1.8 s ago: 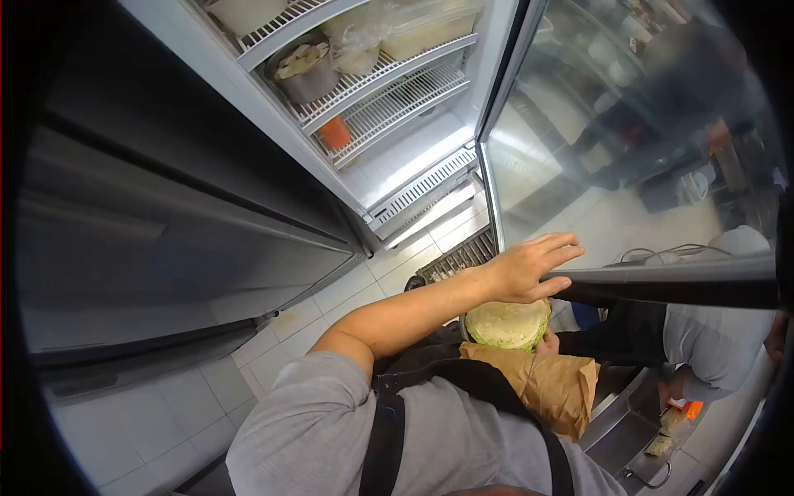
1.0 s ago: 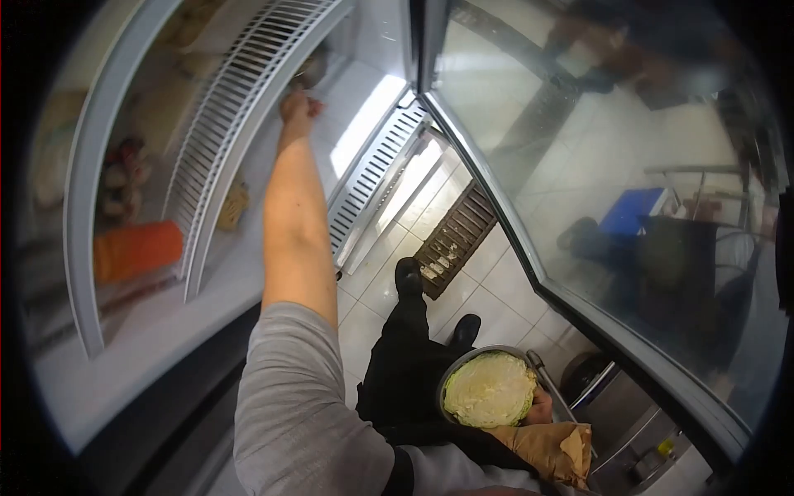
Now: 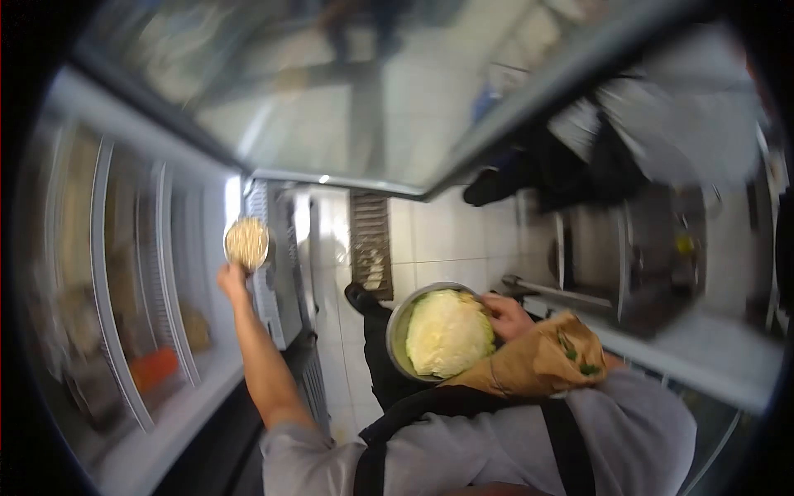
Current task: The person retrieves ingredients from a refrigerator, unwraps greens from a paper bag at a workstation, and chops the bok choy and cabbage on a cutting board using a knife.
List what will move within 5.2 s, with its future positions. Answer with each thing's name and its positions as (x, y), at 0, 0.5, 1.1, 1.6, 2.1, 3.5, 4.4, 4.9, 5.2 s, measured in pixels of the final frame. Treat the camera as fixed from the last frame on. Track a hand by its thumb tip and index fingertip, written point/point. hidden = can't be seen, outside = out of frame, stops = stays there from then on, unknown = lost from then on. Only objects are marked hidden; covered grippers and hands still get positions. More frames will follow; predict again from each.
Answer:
steel bowl with cabbage: (442, 332) (523, 304) (603, 290) (624, 272) (621, 276) (541, 349) (497, 268) (455, 358) (432, 392)
brown paper bundle of greens: (533, 360) (566, 392) (608, 383) (629, 365) (632, 372) (582, 406) (567, 357) (530, 419) (513, 439)
steel cup of bean sprouts: (247, 243) (418, 169) (513, 120) (540, 100) (654, 118) (412, 252) (323, 85) (250, 282) (251, 391)
thin rubber band: hidden (547, 390) (601, 377) (624, 358) (625, 366) (565, 405) (548, 357) (514, 417) (501, 437)
left hand: (239, 256)/(243, 263) (380, 173)/(369, 182) (474, 112)/(461, 124) (504, 92)/(497, 102) (621, 98)/(615, 116) (320, 275)/(319, 292) (255, 120)/(251, 143) (215, 297)/(217, 312) (230, 399)/(233, 409)
right hand: (480, 317)/(476, 313) (567, 312)/(559, 306) (629, 307)/(621, 309) (650, 288)/(643, 292) (653, 289)/(645, 292) (590, 352)/(581, 351) (552, 276)/(546, 278) (512, 359)/(514, 365) (488, 392)/(491, 397)

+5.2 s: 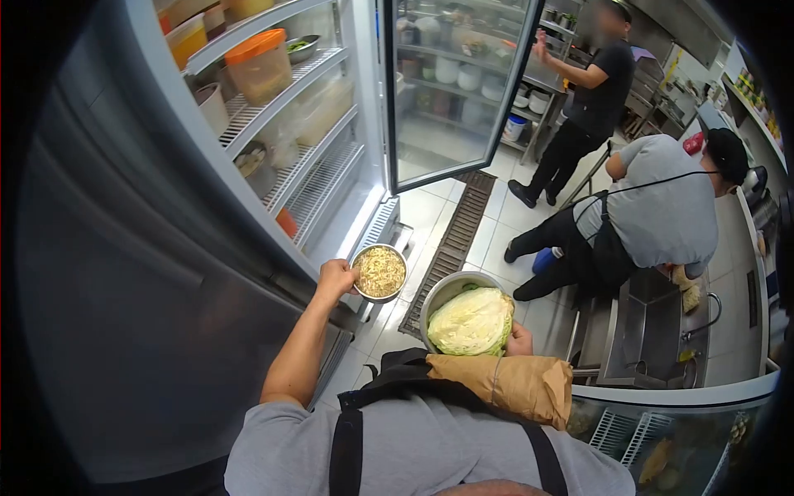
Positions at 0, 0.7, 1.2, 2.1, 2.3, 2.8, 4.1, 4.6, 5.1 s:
steel bowl with cabbage: (468, 317) (463, 327) (464, 331) (479, 326) (485, 312) (504, 247) (492, 98) (491, 94) (464, 88)
brown paper bundle of greens: (504, 386) (497, 399) (497, 403) (494, 402) (498, 387) (529, 312) (510, 116) (473, 94) (426, 82)
steel cup of bean sprouts: (378, 272) (342, 316) (351, 330) (414, 336) (430, 314) (436, 229) (527, 97) (549, 100) (538, 89)
thin rubber band: (496, 381) (488, 394) (490, 397) (490, 396) (494, 382) (524, 306) (494, 109) (471, 94) (430, 84)
left hand: (357, 272)/(351, 279) (319, 323)/(313, 330) (326, 333)/(321, 341) (395, 329)/(387, 330) (416, 307)/(409, 307) (414, 224)/(408, 230) (520, 92)/(518, 95) (546, 93)/(546, 97) (537, 83)/(538, 88)
right hand: (496, 325)/(497, 332) (495, 337)/(496, 346) (497, 341)/(496, 349) (506, 341)/(502, 345) (510, 330)/(506, 332) (526, 259)/(523, 258) (509, 106)/(509, 107) (495, 96)/(495, 98) (459, 86)/(460, 89)

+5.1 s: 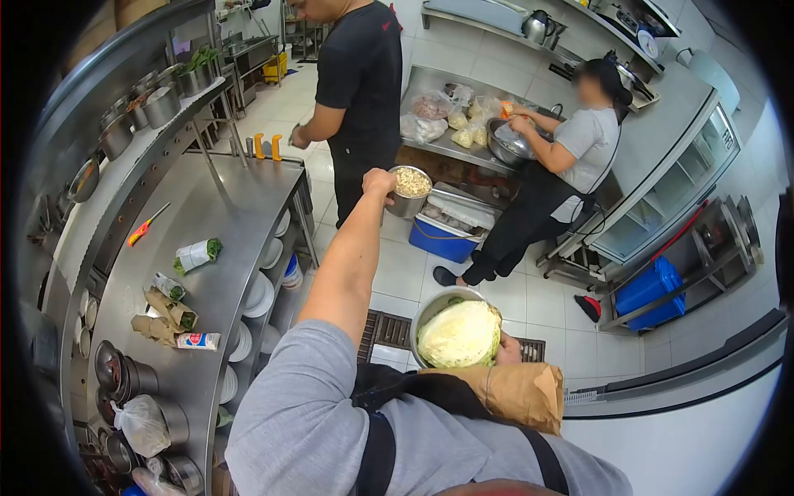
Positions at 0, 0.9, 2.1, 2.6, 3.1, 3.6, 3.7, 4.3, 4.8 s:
steel bowl with cabbage: (455, 331) (483, 369) outside outside outside outside outside outside outside
brown paper bundle of greens: (502, 393) (534, 409) outside outside outside outside outside outside outside
steel cup of bean sprouts: (409, 187) (398, 215) outside hidden outside outside outside outside outside
thin rubber band: (486, 389) (522, 409) outside outside outside outside outside outside outside
left hand: (390, 182)/(389, 185) (379, 221)/(377, 223) unknown
right hand: (488, 336)/(483, 334) (512, 368)/(505, 365) outside outside outside outside outside outside outside

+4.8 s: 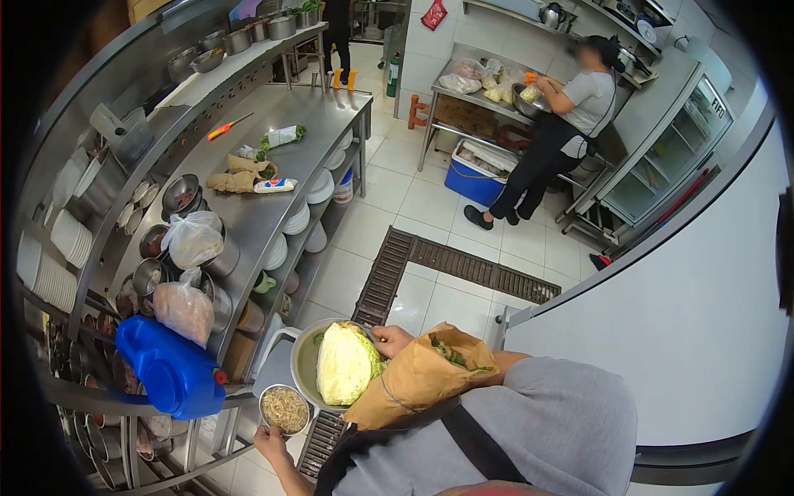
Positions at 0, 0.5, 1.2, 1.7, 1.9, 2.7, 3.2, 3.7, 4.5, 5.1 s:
steel bowl with cabbage: (339, 365) (330, 369) (347, 349) (358, 342) (358, 343) (360, 344) (363, 343) (360, 344) outside hidden
brown paper bundle of greens: (421, 376) (413, 379) (428, 366) (435, 362) (436, 363) (436, 364) (438, 362) (438, 364) outside outside
steel cup of bean sprouts: (285, 409) (281, 411) (293, 392) (300, 385) (301, 386) (302, 387) (304, 385) (309, 391) outside hidden
thin rubber band: (392, 393) (385, 397) (399, 383) (408, 378) (408, 379) (408, 380) (412, 377) (371, 437) outside outside
left hand: (276, 427)/(274, 434) (272, 430)/(271, 437) (281, 410)/(278, 416) (287, 402)/(283, 408) (288, 403)/(285, 409) (289, 405)/(287, 412) (291, 403)/(288, 409) (297, 411)/(298, 419) outside unknown
right hand: (370, 344)/(372, 347) (364, 348)/(364, 351) (380, 335)/(379, 337) (391, 329)/(393, 332) (391, 329)/(394, 332) (393, 329)/(396, 333) (394, 328)/(400, 332) (400, 331)/(393, 330) outside outside

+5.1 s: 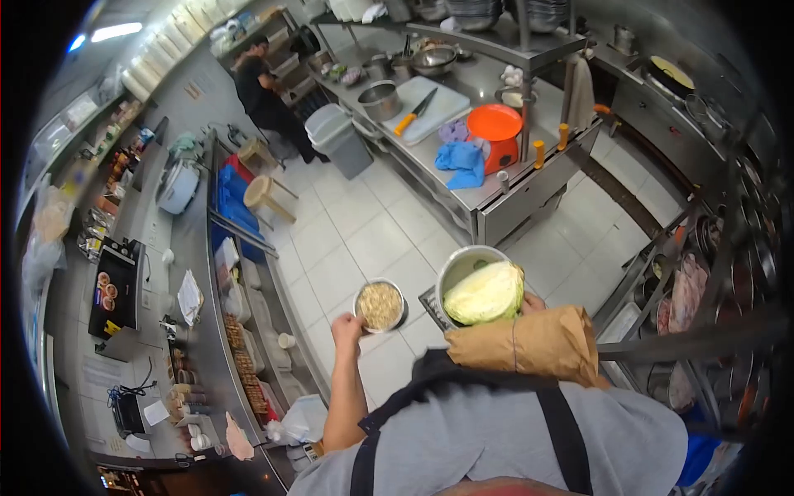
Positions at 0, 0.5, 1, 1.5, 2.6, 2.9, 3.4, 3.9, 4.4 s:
steel bowl with cabbage: (479, 289) (424, 189) (437, 149) (420, 134) (402, 94) (421, 82) (469, 88) (473, 80) (473, 80)
brown paper bundle of greens: (525, 345) (451, 240) (436, 195) (399, 169) (384, 125) (386, 97) (396, 85) (374, 75) (378, 87)
steel cup of bean sprouts: (380, 306) (375, 147) (454, 92) (477, 107) stops
thin rubber band: (514, 345) (444, 238) (433, 192) (396, 169) (380, 122) (381, 90) (384, 85) (370, 65) (373, 82)
left hand: (360, 319)/(359, 325) (360, 158)/(357, 161) (442, 95)/(441, 98) (436, 83)/(438, 86) (355, 87)/(368, 85) (375, 82)/(392, 92) (375, 78)/(385, 82) (369, 75)/(385, 74) (364, 81)/(378, 77)
right hand: (511, 295)/(506, 294) (451, 194)/(446, 199) (454, 165)/(450, 166) (421, 153)/(423, 152) (401, 111)/(402, 112) (408, 104)/(408, 106) (471, 94)/(469, 98) (378, 67)/(382, 64) (385, 89)/(391, 88)

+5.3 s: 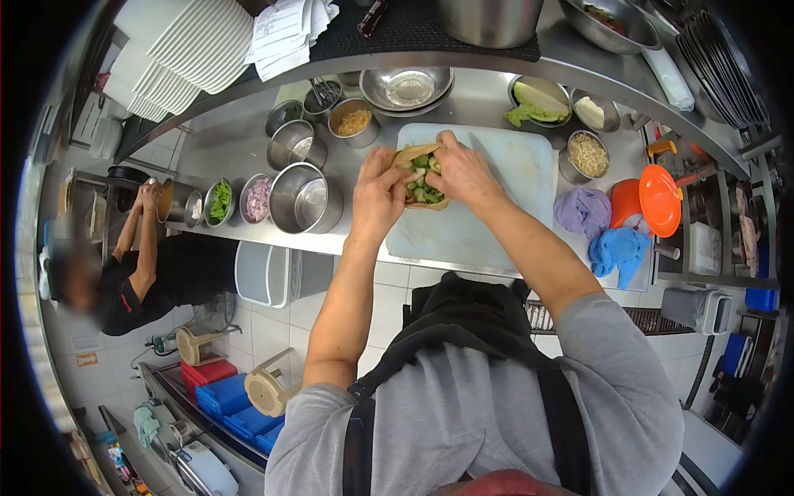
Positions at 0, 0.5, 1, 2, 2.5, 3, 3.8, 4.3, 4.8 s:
brown paper bundle of greens: (421, 175) (446, 178) (451, 211) (446, 211) (477, 211) (445, 187) (398, 192) (408, 187) (408, 187)
yellow-handled knife: (475, 179) (475, 179) (475, 179) (475, 179) (475, 179) (475, 179) (475, 179) (492, 208) (512, 239)
thin rubber band: hidden hidden (412, 227) (413, 188) hidden hidden hidden hidden hidden
left hand: (397, 177)/(406, 168) (416, 191)/(412, 165) (400, 233)/(401, 225) (404, 188)/(402, 188) (374, 153)/(377, 139) (443, 211)/(426, 181) (324, 192)/(314, 179) (382, 202)/(377, 198) (391, 201)/(390, 191)
right hand: (431, 175)/(441, 160) (420, 190)/(418, 173) (471, 223)/(485, 229) (458, 218)/(466, 181) (481, 228)/(484, 188) (466, 185)/(466, 191) (434, 200)/(449, 173) (498, 234)/(505, 212) (452, 220)/(453, 209)

